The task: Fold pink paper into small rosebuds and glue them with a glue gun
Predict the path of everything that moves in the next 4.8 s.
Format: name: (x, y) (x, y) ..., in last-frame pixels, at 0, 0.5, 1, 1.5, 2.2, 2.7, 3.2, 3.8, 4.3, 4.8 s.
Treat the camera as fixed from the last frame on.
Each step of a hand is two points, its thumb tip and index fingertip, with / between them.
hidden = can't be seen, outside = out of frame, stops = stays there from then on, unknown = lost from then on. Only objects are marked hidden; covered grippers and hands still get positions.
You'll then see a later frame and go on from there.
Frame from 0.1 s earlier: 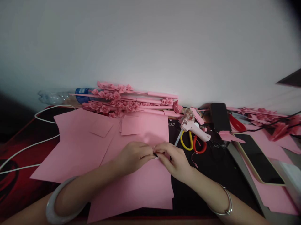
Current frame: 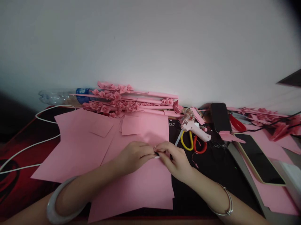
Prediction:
pale pink glue gun: (193, 126) (193, 126) (193, 126) (193, 126) (193, 126) (193, 126) (192, 125) (205, 127) (192, 134) (191, 134)
left hand: (156, 153)/(150, 160) (146, 136)/(148, 136) (172, 121)/(168, 130) (168, 130)/(171, 135) (166, 145)/(168, 146) (161, 145)/(165, 148) (157, 140)/(160, 143) (155, 136)/(157, 140) (156, 135)/(158, 139) (154, 135)/(156, 137)
right hand: (160, 152)/(155, 152) (173, 136)/(172, 135) (175, 140)/(173, 137) (175, 139)/(173, 134) (171, 140)/(170, 135) (175, 138)/(173, 132) (191, 131)/(197, 123) (198, 128)/(197, 134) (186, 139)/(189, 146) (186, 139)/(187, 149)

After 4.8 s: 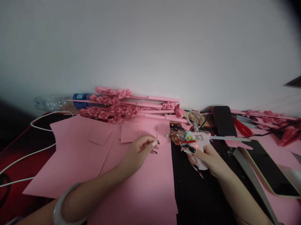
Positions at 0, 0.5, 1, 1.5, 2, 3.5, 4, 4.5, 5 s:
pale pink glue gun: (195, 142) (191, 146) (191, 146) (191, 146) (191, 146) (191, 146) (191, 146) (195, 143) (188, 144)
left hand: (155, 142)/(157, 145) (158, 146)/(159, 149) (157, 147)/(159, 150) (157, 147)/(159, 151) (157, 147)/(159, 151) (158, 147)/(160, 150) (158, 147)/(159, 148) (156, 144)/(161, 146) (157, 145)/(158, 147)
right hand: (189, 148)/(191, 158) (185, 153)/(189, 165) (185, 154)/(190, 166) (186, 154)/(187, 162) (185, 153)/(184, 159) (185, 154)/(186, 164) (186, 153)/(185, 162) (190, 149)/(189, 158) (194, 149)/(189, 138)

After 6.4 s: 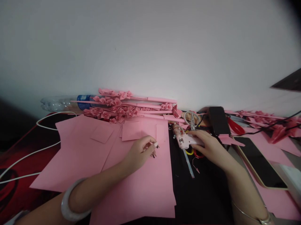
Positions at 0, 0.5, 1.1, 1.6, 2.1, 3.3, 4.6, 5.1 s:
small pink paper square: (132, 131) (132, 131) (132, 131) (132, 131) (134, 129) (149, 143) (150, 152) (151, 155)
left hand: (156, 145)/(157, 148) (157, 145)/(158, 148) (151, 140)/(154, 142) (134, 138)/(136, 126) (135, 143)/(143, 140) (147, 145)/(149, 138) (151, 155)/(156, 152) (152, 159)/(153, 166)
right hand: (192, 142)/(187, 134) (198, 141)/(194, 132) (203, 138)/(196, 127) (188, 142)/(180, 132) (161, 143)/(154, 152) (162, 147)/(159, 136) (155, 154)/(162, 159) (154, 154)/(160, 160)

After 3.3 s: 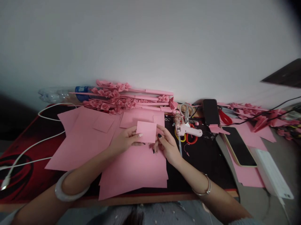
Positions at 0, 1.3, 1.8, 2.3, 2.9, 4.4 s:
small pink paper square: (146, 132) (148, 140) (148, 143) (148, 142) (148, 144) (149, 147)
left hand: (145, 134)/(146, 128) (148, 142)/(153, 139) (149, 145)/(150, 151) (147, 143)/(152, 132) (147, 144)/(151, 132) (147, 148)/(153, 137)
right hand: (158, 135)/(156, 126) (152, 142)/(158, 146) (151, 142)/(156, 146) (150, 143)/(155, 148) (150, 144)/(156, 147) (152, 145)/(155, 149)

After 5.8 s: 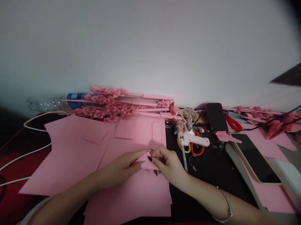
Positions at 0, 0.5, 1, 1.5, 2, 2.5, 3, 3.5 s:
left hand: (147, 163)/(157, 152) (144, 165)/(153, 161) (144, 165)/(151, 162) (144, 164)/(146, 166) (143, 159)/(145, 155) (144, 153)/(148, 156) (143, 151)/(147, 145) (144, 153)/(148, 144)
right hand: (151, 158)/(153, 161) (151, 159)/(153, 162) (151, 158)/(154, 161) (150, 158)/(155, 162) (150, 158)/(155, 161) (151, 158)/(154, 162) (147, 164)/(152, 164) (149, 163)/(153, 168)

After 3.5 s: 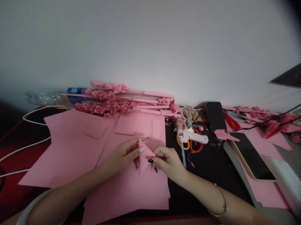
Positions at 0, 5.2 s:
right hand: (149, 158)/(153, 163) (152, 150)/(156, 161)

